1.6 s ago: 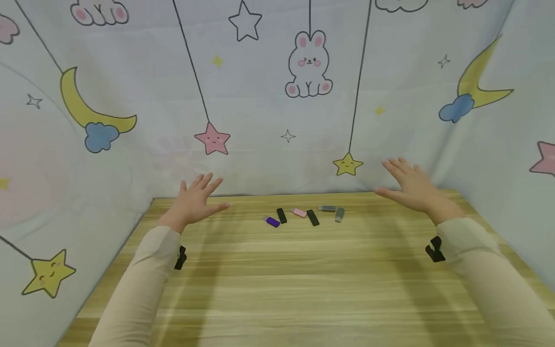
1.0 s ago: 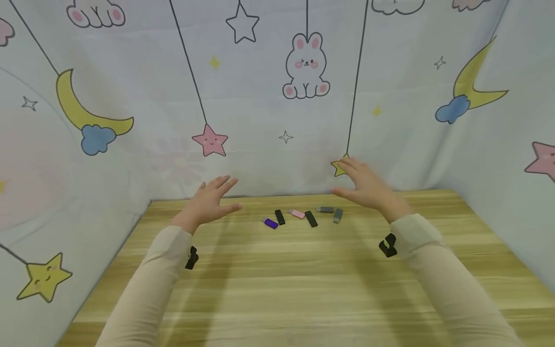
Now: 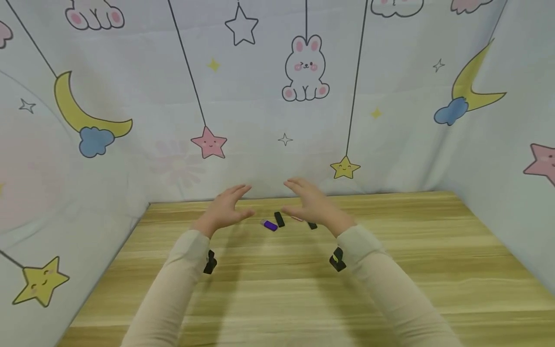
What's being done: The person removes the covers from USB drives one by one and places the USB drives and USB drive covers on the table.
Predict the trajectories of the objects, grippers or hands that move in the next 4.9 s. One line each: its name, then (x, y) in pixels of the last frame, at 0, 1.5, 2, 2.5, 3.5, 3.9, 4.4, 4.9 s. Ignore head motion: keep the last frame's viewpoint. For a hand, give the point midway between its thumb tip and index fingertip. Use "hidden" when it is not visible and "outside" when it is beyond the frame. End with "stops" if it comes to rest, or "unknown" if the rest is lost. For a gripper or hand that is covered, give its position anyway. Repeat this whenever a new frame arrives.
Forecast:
left hand: (248, 199) (260, 214) (261, 217) (261, 220) (263, 226) (264, 229) (266, 232) (269, 233)
right hand: (277, 195) (265, 217) (267, 220) (265, 225) (266, 226) (265, 228) (266, 228) (270, 230)

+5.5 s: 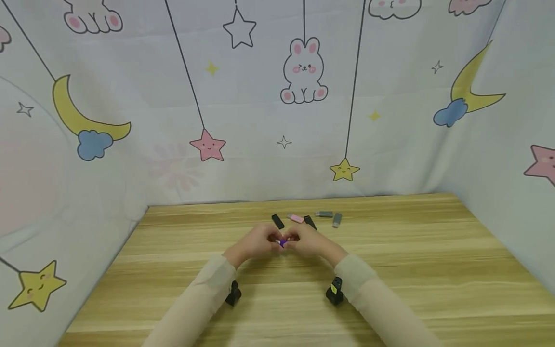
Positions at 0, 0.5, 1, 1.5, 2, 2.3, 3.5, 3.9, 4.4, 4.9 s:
purple USB drive: (283, 242) (294, 257) (299, 278) (305, 300) (311, 316) (311, 318) (312, 318) (311, 319) (310, 318) (310, 303)
clear USB drive cover: (278, 241) (288, 256) (292, 277) (297, 298) (303, 314) (303, 316) (305, 317) (304, 316) (301, 316) (296, 301)
left hand: (278, 244) (288, 260) (294, 281) (297, 303) (303, 319) (305, 321) (305, 321) (304, 321) (300, 318) (296, 303)
right hand: (279, 241) (289, 257) (292, 276) (297, 301) (302, 319) (302, 320) (302, 322) (302, 321) (301, 317) (301, 303)

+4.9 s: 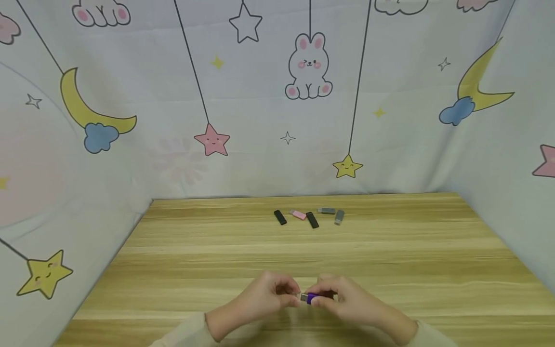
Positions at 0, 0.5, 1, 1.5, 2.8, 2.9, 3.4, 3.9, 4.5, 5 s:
purple USB drive: (310, 298) (301, 281) (291, 261) (274, 254) (262, 246) (261, 248) (259, 254) (259, 258) stops
clear USB drive cover: (297, 296) (284, 279) (268, 267) (258, 258) (242, 253) (243, 253) (245, 256) stops
left hand: (297, 298) (283, 280) (268, 267) (257, 258) (241, 252) (242, 253) (243, 255) stops
right hand: (302, 298) (293, 280) (284, 261) (268, 254) (255, 244) (254, 246) (253, 251) stops

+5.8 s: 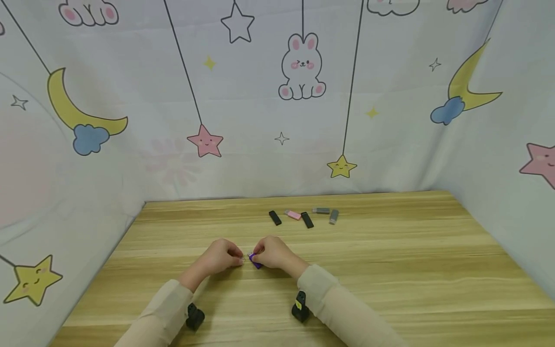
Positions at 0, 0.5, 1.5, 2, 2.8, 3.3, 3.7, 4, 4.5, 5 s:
left hand: (239, 258) (239, 257) (251, 224) (257, 213) (265, 209) (268, 211) (271, 214) (273, 214) (270, 216) (268, 218)
right hand: (250, 256) (250, 254) (261, 227) (268, 218) (270, 215) (271, 216) (271, 217) stops

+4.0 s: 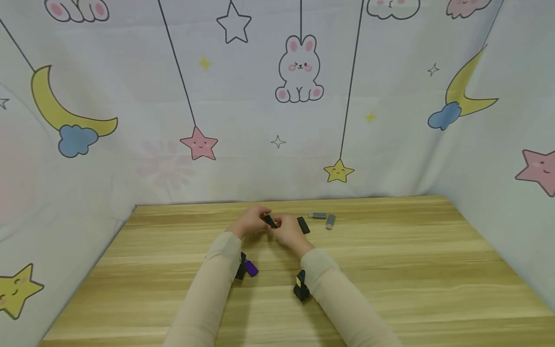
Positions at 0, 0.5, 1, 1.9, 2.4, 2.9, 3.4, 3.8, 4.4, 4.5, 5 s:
black USB drive: (271, 222) (271, 223) (270, 226) (269, 233) (268, 234) (270, 235) (272, 236) (276, 239) (285, 251) (287, 255) (291, 271)
left hand: (268, 219) (266, 221) (264, 223) (261, 233) (261, 236) (261, 237) (264, 239) (267, 241) (277, 253) (279, 257) (283, 275)
right hand: (267, 222) (266, 224) (267, 226) (265, 232) (264, 235) (265, 237) (266, 238) (270, 239) (280, 248) (283, 251) (287, 262)

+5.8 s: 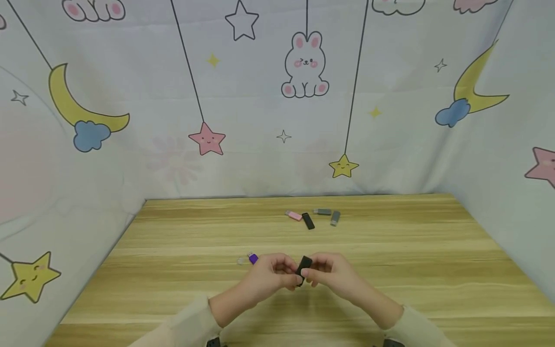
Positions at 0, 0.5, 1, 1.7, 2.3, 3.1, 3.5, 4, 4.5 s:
black USB drive: (303, 270) (304, 275) (305, 284) (307, 292) (304, 287) (305, 299) stops
left hand: (296, 274) (299, 281) (299, 272) (301, 279) (299, 285) (301, 300) stops
right hand: (296, 270) (297, 274) (296, 281) (296, 287) (296, 289) (295, 303) stops

